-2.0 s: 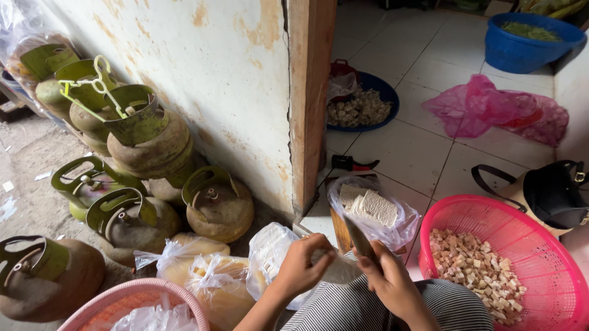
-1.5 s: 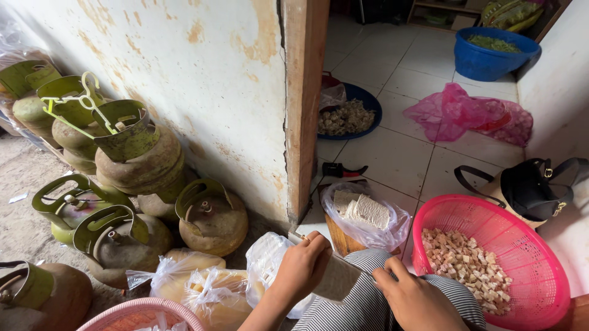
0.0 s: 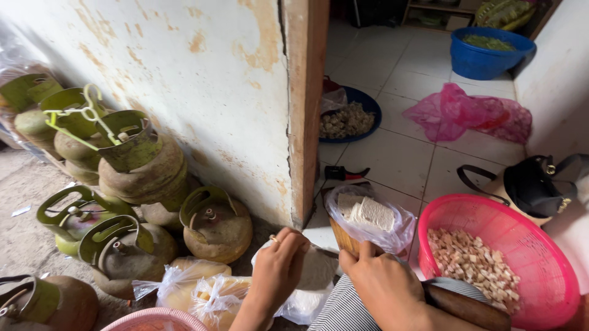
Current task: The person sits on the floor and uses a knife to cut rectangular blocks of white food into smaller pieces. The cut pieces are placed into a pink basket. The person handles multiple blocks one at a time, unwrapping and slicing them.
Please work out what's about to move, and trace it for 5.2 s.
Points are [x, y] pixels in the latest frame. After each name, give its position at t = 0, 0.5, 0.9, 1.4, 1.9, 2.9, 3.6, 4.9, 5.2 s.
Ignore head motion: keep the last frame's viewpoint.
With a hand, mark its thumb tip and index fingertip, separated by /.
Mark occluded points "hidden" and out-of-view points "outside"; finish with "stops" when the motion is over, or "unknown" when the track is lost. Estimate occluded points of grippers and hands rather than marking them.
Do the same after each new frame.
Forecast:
knife with wooden handle: [405, 287] [417, 266] [343, 273] [385, 305] [407, 281] [395, 298] [439, 293] [423, 309] [420, 311]
white tempeh block: [313, 270] [271, 267] [317, 291] [338, 286] [373, 297] [374, 318] [389, 314] outside outside
clear plastic wrapper: [315, 268] [270, 264] [317, 288] [338, 290] [374, 300] [378, 321] [395, 316] outside outside
left hand: [302, 243]/[302, 244] [250, 247]/[249, 249] [308, 264]/[305, 265] [332, 250]/[329, 252] [363, 300]/[369, 286] [364, 316]/[363, 309] [323, 320]/[320, 324] [360, 329]/outside [353, 321]/[351, 330]
right hand: [370, 270]/[360, 257] [352, 276]/[352, 259] [322, 277]/[325, 269] [367, 318]/[365, 310] [387, 283]/[387, 283] [374, 305]/[377, 307] [421, 302]/[412, 293] [407, 328]/outside [407, 330]/outside

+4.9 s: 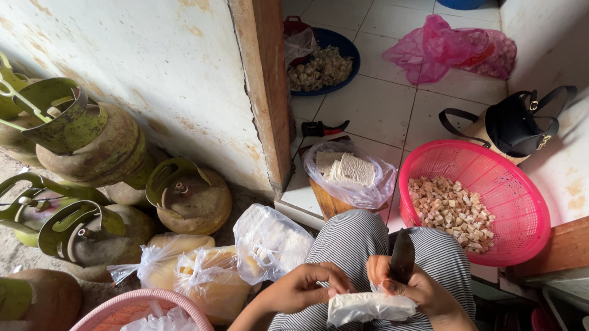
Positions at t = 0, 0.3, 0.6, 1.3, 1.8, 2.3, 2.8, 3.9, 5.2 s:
knife with wooden handle: [401, 265] [398, 268] [383, 291] [385, 270] [386, 278] [357, 270] [367, 253] [365, 225] [345, 248]
white tempeh block: [368, 308] [360, 301] [364, 322] [357, 293] [364, 291] [334, 294] [321, 295] [313, 275] [297, 256]
clear plastic wrapper: [370, 308] [363, 303] [363, 322] [358, 294] [359, 291] [335, 292] [334, 289] [328, 269] [285, 261]
left hand: [338, 293]/[345, 296] [330, 286]/[329, 295] [326, 320]/[314, 316] [334, 296]/[321, 283] [346, 293]/[350, 280] [313, 309]/[314, 289] [306, 316]/[310, 291] [304, 287]/[301, 278] [267, 240]/[282, 235]
right hand: [385, 286]/[390, 287] [385, 289]/[389, 290] [371, 314]/[380, 311] [366, 289]/[372, 292] [360, 304]/[363, 276] [349, 293]/[345, 279] [354, 280]/[347, 270] [321, 274]/[318, 270] [321, 266]/[319, 254]

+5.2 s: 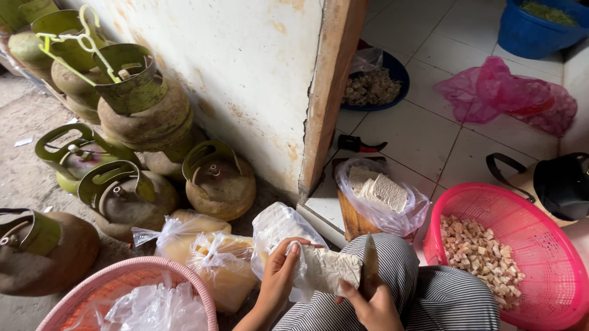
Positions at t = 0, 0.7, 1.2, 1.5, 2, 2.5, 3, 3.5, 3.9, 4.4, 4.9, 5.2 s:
knife with wooden handle: [371, 274] [409, 270] [402, 273] [399, 279] [426, 303] [418, 212] [424, 219] [431, 193] [429, 199] [396, 197] [345, 242] [350, 244]
white tempeh block: [329, 270] [366, 249] [348, 266] [342, 279] [363, 282] [388, 189] [377, 202] [374, 206] stops
clear plastic wrapper: [308, 270] [342, 230] [313, 222] [327, 240] [310, 226] [337, 188] [347, 171] hidden hidden hidden [152, 291] [147, 318]
open translucent lilac plastic bag of tempeh: [382, 197] [382, 197] [382, 197] [382, 197] [382, 197] [382, 197] [382, 197] [387, 181] [381, 188] [377, 193] stops
left hand: [295, 246]/[310, 244] [341, 258]/[329, 244] [290, 220]/[291, 222] [304, 227]/[309, 224] [301, 207]/[303, 196] [343, 173]/[344, 169] [354, 170]/[345, 166] [352, 149]/[352, 148] [341, 161]/[341, 156] [299, 220]/[303, 206] [185, 268]/[177, 257] [253, 252]/[256, 244]
right hand: [343, 286]/[342, 273] [375, 263]/[376, 262] [369, 272]/[371, 265] [365, 283]/[367, 277] [399, 291]/[398, 297] [406, 187]/[406, 185] [389, 197]/[414, 188] [417, 184]/[420, 184] [413, 199]/[419, 197] [385, 199]/[388, 197] [333, 241]/[330, 238] [344, 246]/[336, 238]

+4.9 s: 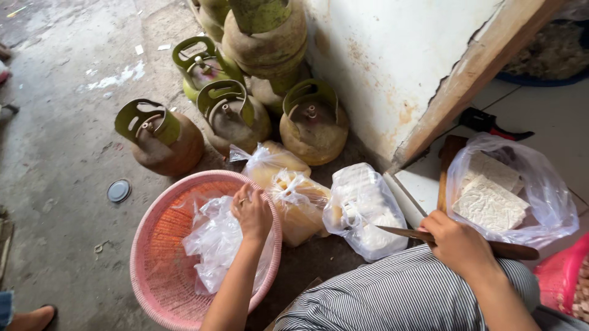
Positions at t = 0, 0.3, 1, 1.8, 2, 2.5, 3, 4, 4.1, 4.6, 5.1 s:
knife with wooden handle: [442, 240] [447, 244] [463, 257] [464, 254] [463, 253] [461, 251] [554, 264] hidden hidden outside [513, 310]
clear plastic wrapper: [237, 210] [230, 230] hidden hidden hidden hidden hidden hidden hidden hidden hidden
white tempeh block: hidden hidden hidden hidden [356, 216] [362, 200] [385, 200] [450, 278] [450, 280] [442, 275] [421, 227]
clear plastic wrapper: hidden hidden hidden hidden [356, 216] [363, 199] [387, 198] [458, 280] [458, 282] [450, 276] [427, 227]
left hand: [267, 201]/[262, 188] [332, 209]/[336, 203] [353, 220]/[350, 205] [351, 220]/[349, 210] [350, 211]/[353, 202] [351, 176]/[352, 171] [363, 184]/[371, 181] [466, 241]/[462, 236] [473, 246]/[468, 241] [462, 246]/[455, 239] [442, 206]/[436, 204]
right hand: [426, 233]/[424, 228] [437, 243]/[430, 231] [453, 255]/[446, 242] [452, 252]/[445, 239] [452, 252]/[445, 239] [451, 249]/[444, 238] [531, 241]/[535, 237] outside outside outside/[504, 306] [472, 269]/[472, 254]

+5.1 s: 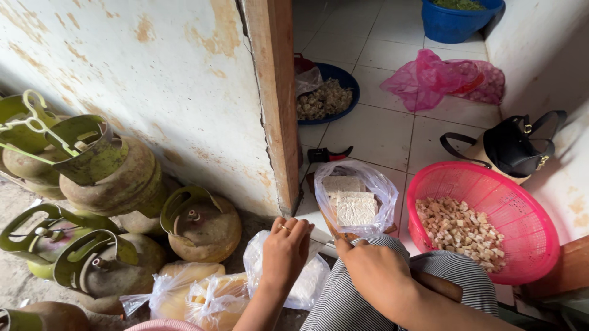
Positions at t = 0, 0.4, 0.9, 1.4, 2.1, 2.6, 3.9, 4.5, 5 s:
knife with wooden handle: [391, 267] [368, 254] [372, 253] [381, 233] [315, 248] [331, 283] [358, 267] [378, 257] [359, 270]
white tempeh block: [308, 253] [306, 252] [303, 251] [236, 247] [288, 270] [292, 267] [332, 295] [340, 296] [347, 290]
clear plastic wrapper: [311, 250] [308, 249] [304, 248] [237, 240] [288, 268] [291, 266] [332, 294] [338, 294] [347, 290]
left hand: [311, 229]/[306, 230] [316, 235]/[313, 233] [302, 227]/[296, 227] [208, 215]/[204, 225] [274, 233]/[268, 238] [273, 228]/[268, 233] [322, 300]/[321, 295] [305, 299]/[303, 301] [342, 301]/[346, 283]
right hand: [357, 258]/[351, 247] [338, 248]/[337, 243] [344, 246]/[337, 237] [354, 232]/[350, 226] [293, 259]/[293, 251] [308, 292]/[309, 286] [343, 286]/[348, 284] [366, 273]/[373, 277] [351, 295]/[343, 280]

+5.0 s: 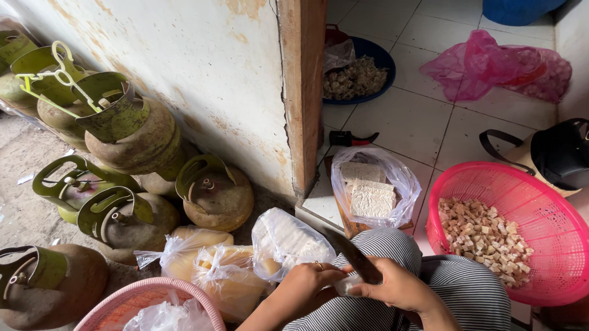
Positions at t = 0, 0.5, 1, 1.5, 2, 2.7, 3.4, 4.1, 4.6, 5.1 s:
knife with wooden handle: [364, 267] [355, 271] [342, 277] [341, 274] [351, 268] [364, 267] [378, 256] [392, 241] [388, 252] [416, 247]
white tempeh block: [348, 285] [341, 289] [319, 293] [318, 305] [330, 303] [319, 289] [309, 262] [323, 246] [324, 219] [327, 213]
clear plastic wrapper: [348, 285] [341, 289] [319, 293] [318, 305] [330, 305] [324, 292] [329, 275] [351, 259] [364, 232] [378, 234]
left hand: [340, 296]/[347, 279] [335, 295]/[336, 279] [321, 292]/[331, 263] [328, 288]/[332, 286] [325, 281]/[337, 287] [317, 300]/[329, 289] [298, 243]/[319, 239] [321, 250]/[331, 227] [299, 226]/[313, 195] [296, 204]/[321, 182]
right hand: [351, 291]/[345, 273] [340, 293]/[341, 276] [332, 291]/[335, 278] [333, 292]/[337, 282] [340, 285]/[337, 270] [352, 289]/[344, 266] [356, 280]/[358, 276] [372, 252]/[370, 245] [371, 255]/[366, 252] [391, 254]/[391, 253]

